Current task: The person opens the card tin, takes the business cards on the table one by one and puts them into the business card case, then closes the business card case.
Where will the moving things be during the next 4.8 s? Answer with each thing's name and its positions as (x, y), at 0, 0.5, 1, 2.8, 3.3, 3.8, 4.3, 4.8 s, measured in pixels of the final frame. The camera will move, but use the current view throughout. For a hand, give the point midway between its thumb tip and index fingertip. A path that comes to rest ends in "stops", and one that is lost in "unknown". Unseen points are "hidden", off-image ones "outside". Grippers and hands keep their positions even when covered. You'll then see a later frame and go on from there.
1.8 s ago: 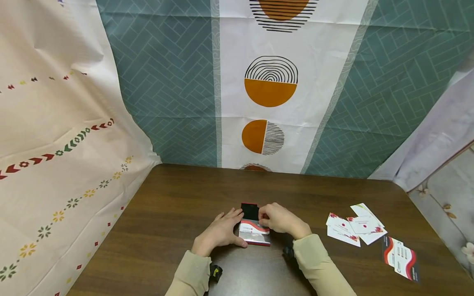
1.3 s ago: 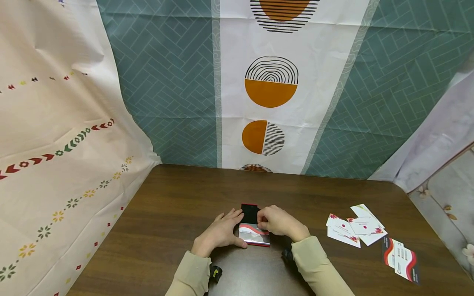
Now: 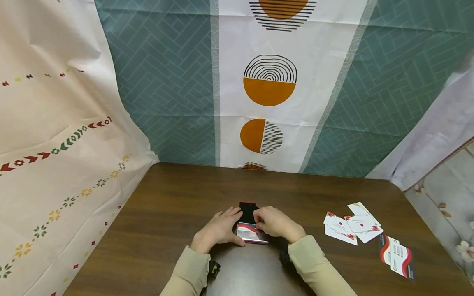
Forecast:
red-wave business card: (401, 260) (401, 260) (401, 260) hidden hidden hidden (340, 215) (303, 204)
right hand: (255, 227) (272, 226) (320, 234) unknown

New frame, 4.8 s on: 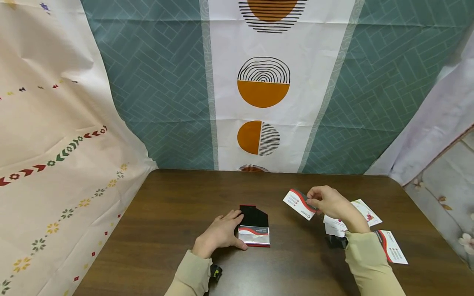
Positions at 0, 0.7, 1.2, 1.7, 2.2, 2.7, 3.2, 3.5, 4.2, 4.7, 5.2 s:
red-wave business card: (301, 204) (266, 207) (258, 213) (255, 216) (255, 222) (253, 227) (252, 231) stops
right hand: (306, 204) (271, 205) (263, 209) (260, 213) (258, 218) (256, 222) (255, 228) (254, 230) (253, 226) (281, 226) (323, 229)

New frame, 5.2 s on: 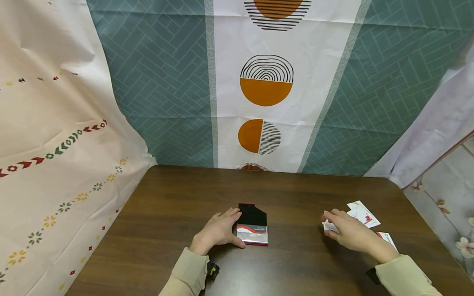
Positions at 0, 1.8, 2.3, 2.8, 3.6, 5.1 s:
red-wave business card: (387, 241) hidden hidden (383, 239) (314, 208) (258, 210)

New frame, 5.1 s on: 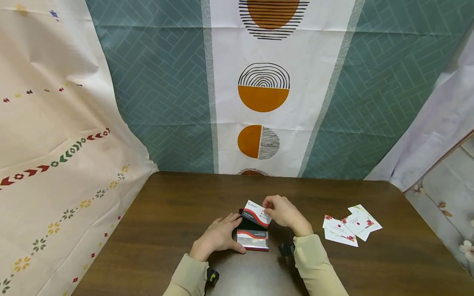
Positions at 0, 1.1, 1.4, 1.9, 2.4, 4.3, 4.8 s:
red-wave business card: (257, 214) (254, 225) (253, 228) (253, 231) (252, 234) stops
right hand: (262, 212) (260, 221) (258, 225) (257, 228) (255, 231) (294, 208) (348, 211)

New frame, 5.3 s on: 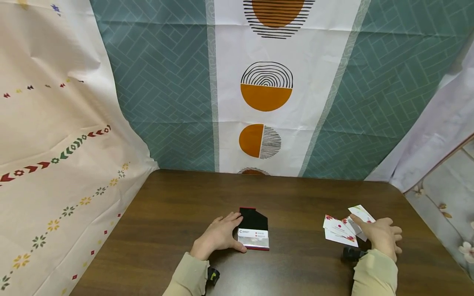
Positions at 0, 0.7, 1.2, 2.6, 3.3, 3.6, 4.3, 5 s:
red floral business card: (355, 224) (361, 224) (365, 223) (318, 205) (294, 207) (285, 209) (265, 214) (255, 219)
red floral business card: (339, 228) (345, 235) stops
white business card: (341, 238) (347, 246) (351, 248) stops
right hand: (369, 219) (368, 227) (372, 226) (322, 203) (297, 202) (288, 203) (266, 208) (258, 214)

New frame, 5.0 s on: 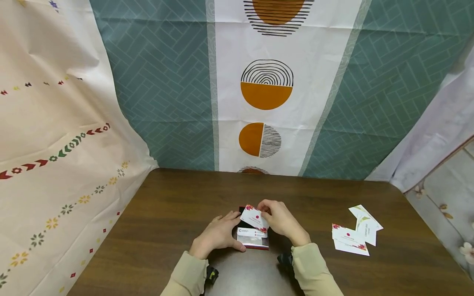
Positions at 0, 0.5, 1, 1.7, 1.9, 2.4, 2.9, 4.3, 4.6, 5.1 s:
red floral business card: (255, 218) (254, 224) (253, 228) (252, 232) stops
right hand: (257, 213) (256, 217) (254, 223) (252, 228) stops

